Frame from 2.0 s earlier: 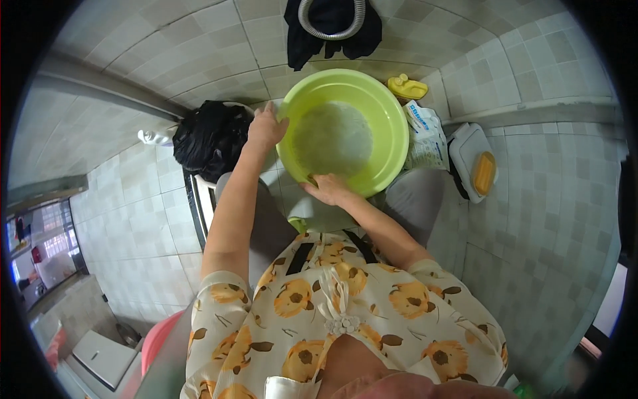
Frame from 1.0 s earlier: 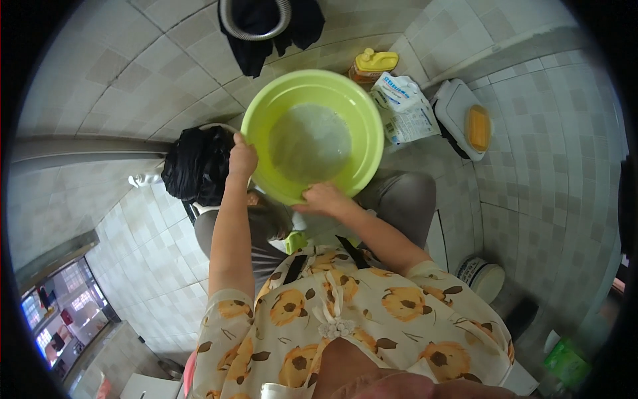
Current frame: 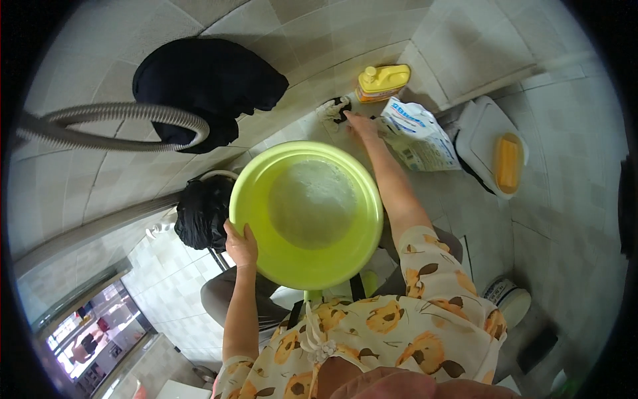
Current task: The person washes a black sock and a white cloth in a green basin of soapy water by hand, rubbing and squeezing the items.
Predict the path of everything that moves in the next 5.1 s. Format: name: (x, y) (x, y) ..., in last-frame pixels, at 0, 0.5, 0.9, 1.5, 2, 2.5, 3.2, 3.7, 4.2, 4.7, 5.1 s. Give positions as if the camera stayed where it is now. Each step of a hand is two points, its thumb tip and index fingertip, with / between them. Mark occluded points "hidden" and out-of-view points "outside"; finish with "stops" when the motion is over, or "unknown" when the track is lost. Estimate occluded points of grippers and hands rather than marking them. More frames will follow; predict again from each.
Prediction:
green plastic basin: (306, 214) (303, 216) (305, 215) (306, 213) (309, 211) (312, 211) (320, 207) (320, 205) stops
black sock: (343, 109) (342, 106) (336, 127) (350, 159) (313, 207) (321, 221) (314, 206) (295, 254) (305, 240) (334, 225) (330, 217)
white cloth: (330, 112) (325, 108) (342, 131) (345, 132) (310, 187) hidden hidden hidden (314, 207) (340, 207) (322, 189)
left hand: (245, 227)/(230, 220) (244, 229)/(228, 222) (243, 228)/(229, 220) (246, 223)/(232, 215) (251, 219)/(239, 213) (258, 224)/(247, 217) (263, 214)/(249, 206) (298, 207)/(301, 203) (304, 223)/(306, 217) (334, 254)/(339, 249) (336, 254)/(338, 248)
right hand: (348, 124)/(346, 114) (331, 122)/(319, 113) (343, 137)/(344, 131) (368, 145)/(361, 138) (323, 177)/(311, 168) (330, 213)/(325, 204) (325, 191)/(330, 185) (307, 227)/(310, 223) (329, 211)/(332, 210) (353, 208)/(351, 201) (327, 180)/(325, 175)

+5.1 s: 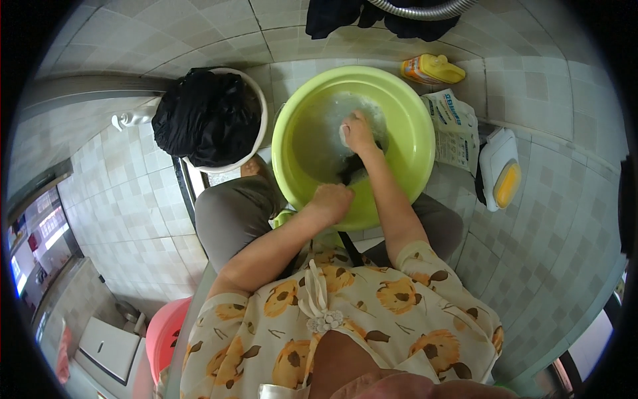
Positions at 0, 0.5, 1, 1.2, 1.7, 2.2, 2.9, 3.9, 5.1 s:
white cloth: (344, 134) (334, 155) (338, 124) (358, 116) (347, 154) (360, 158) (369, 161) (356, 172) (362, 211)
left hand: (342, 204)/(343, 199) (345, 209)/(340, 204) (341, 201)/(338, 198) (349, 177)/(341, 174) (341, 145)/(347, 134) (346, 151)/(347, 136) (341, 169)/(346, 171) (353, 171)/(363, 165) (358, 209)/(368, 192)
right hand: (346, 127)/(344, 122) (325, 157)/(324, 149) (350, 117)/(347, 115) (379, 112)/(373, 106) (368, 175)/(360, 173) (399, 159)/(388, 156) (399, 159)/(400, 149) (374, 164)/(364, 162) (375, 217)/(369, 207)

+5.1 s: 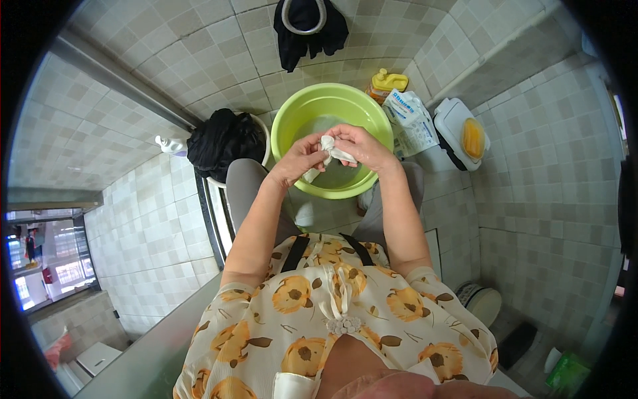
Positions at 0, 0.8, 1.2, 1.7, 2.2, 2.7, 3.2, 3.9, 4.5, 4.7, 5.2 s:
white cloth: (329, 151) (322, 137) (326, 153) (323, 149) (328, 153) (328, 143) (326, 145) (328, 128) (322, 129) (331, 122) (327, 134)
left hand: (327, 152)/(333, 143) (322, 140)/(323, 138) (321, 138)/(319, 140) (326, 149)/(317, 148) (326, 151)/(326, 145) (307, 131)/(314, 121) (318, 122)/(325, 121) (310, 106)/(311, 106) (326, 119)/(328, 122) (324, 120)/(327, 121) (320, 128)/(320, 126)
right hand: (334, 144)/(331, 142) (336, 127)/(335, 120) (334, 128)/(331, 128) (335, 138)/(335, 140) (340, 139)/(337, 139) (345, 129)/(343, 128) (330, 130)/(327, 120) (339, 107)/(339, 106) (343, 109)/(336, 107) (339, 119)/(333, 117) (337, 127)/(336, 126)

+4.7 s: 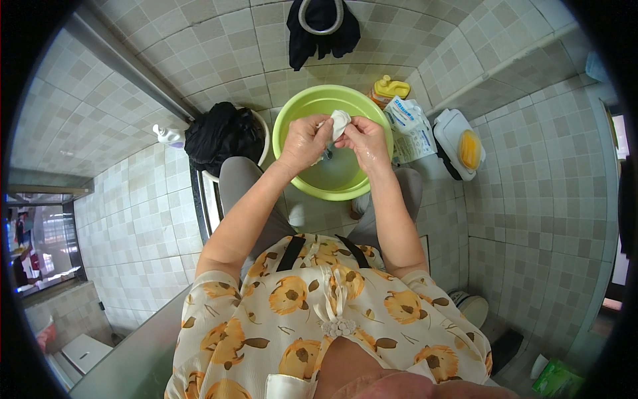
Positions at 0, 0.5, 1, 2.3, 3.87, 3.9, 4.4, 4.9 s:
white cloth: (338, 125) (333, 136) (331, 124) (332, 118) (312, 141) (309, 148) (320, 141) (319, 146)
left hand: (332, 122)/(334, 123) (327, 130)/(327, 128) (320, 114)/(320, 121) (316, 101)/(314, 107) (302, 128)/(330, 139) (300, 128)/(330, 137) (290, 116)/(330, 119) (296, 121)/(328, 128)
right hand: (346, 123)/(340, 120) (343, 130)/(342, 129) (356, 123)/(354, 120) (354, 109)/(354, 106) (322, 145)/(320, 142) (318, 151)/(317, 147) (417, 128)/(419, 126) (427, 158)/(437, 156)

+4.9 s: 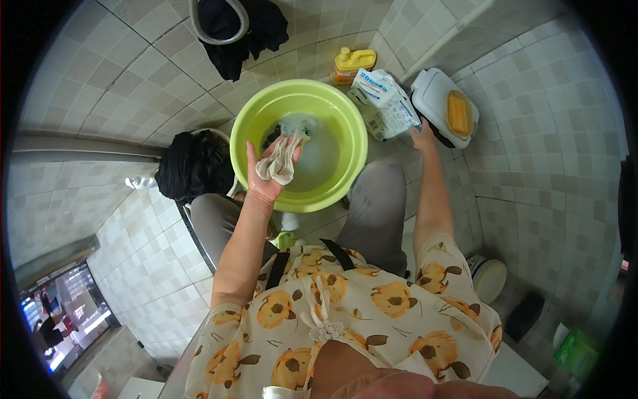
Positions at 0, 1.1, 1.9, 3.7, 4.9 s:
white cloth: (279, 160) (285, 158) (265, 177) (270, 168) (258, 167)
white and blue detergent bag: (384, 104) (402, 113) (312, 106) (350, 87) (340, 91)
left hand: (246, 142)/(285, 135) (283, 140)/(288, 126) (268, 146)/(270, 133) (243, 153)/(270, 144) (228, 149)/(254, 132)
right hand: (410, 127)/(421, 121) (476, 68)/(469, 65) (422, 119)/(426, 119) (394, 151)/(400, 132) (423, 153)/(425, 135)

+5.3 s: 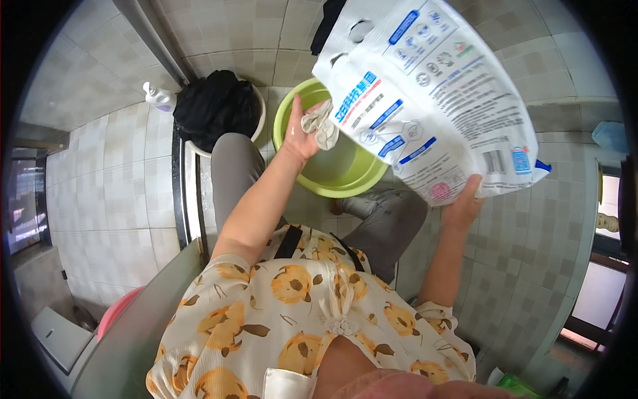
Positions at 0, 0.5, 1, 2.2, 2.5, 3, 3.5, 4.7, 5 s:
white cloth: (321, 125) (326, 124) (324, 126) (334, 134) (332, 137) (331, 131) (333, 129) (336, 131) (339, 132)
white and blue detergent bag: (429, 100) (422, 104) (420, 104) (441, 114) (427, 115) (452, 119) (470, 119) (400, 93) (400, 93)
left hand: (297, 95)/(336, 100) (298, 91)/(341, 97) (311, 92)/(342, 95) (337, 109)/(345, 116) (336, 110)/(346, 113) (335, 106)/(351, 103) (332, 105)/(345, 102) (340, 105)/(350, 105) (343, 102)/(353, 104)
right hand: (471, 173)/(471, 167) (472, 173)/(473, 167) (469, 176)/(468, 170) (480, 186)/(478, 178) (472, 188)/(470, 181) (489, 194)/(484, 183) (491, 192)/(480, 175) (448, 132)/(407, 119) (402, 113)/(367, 110)

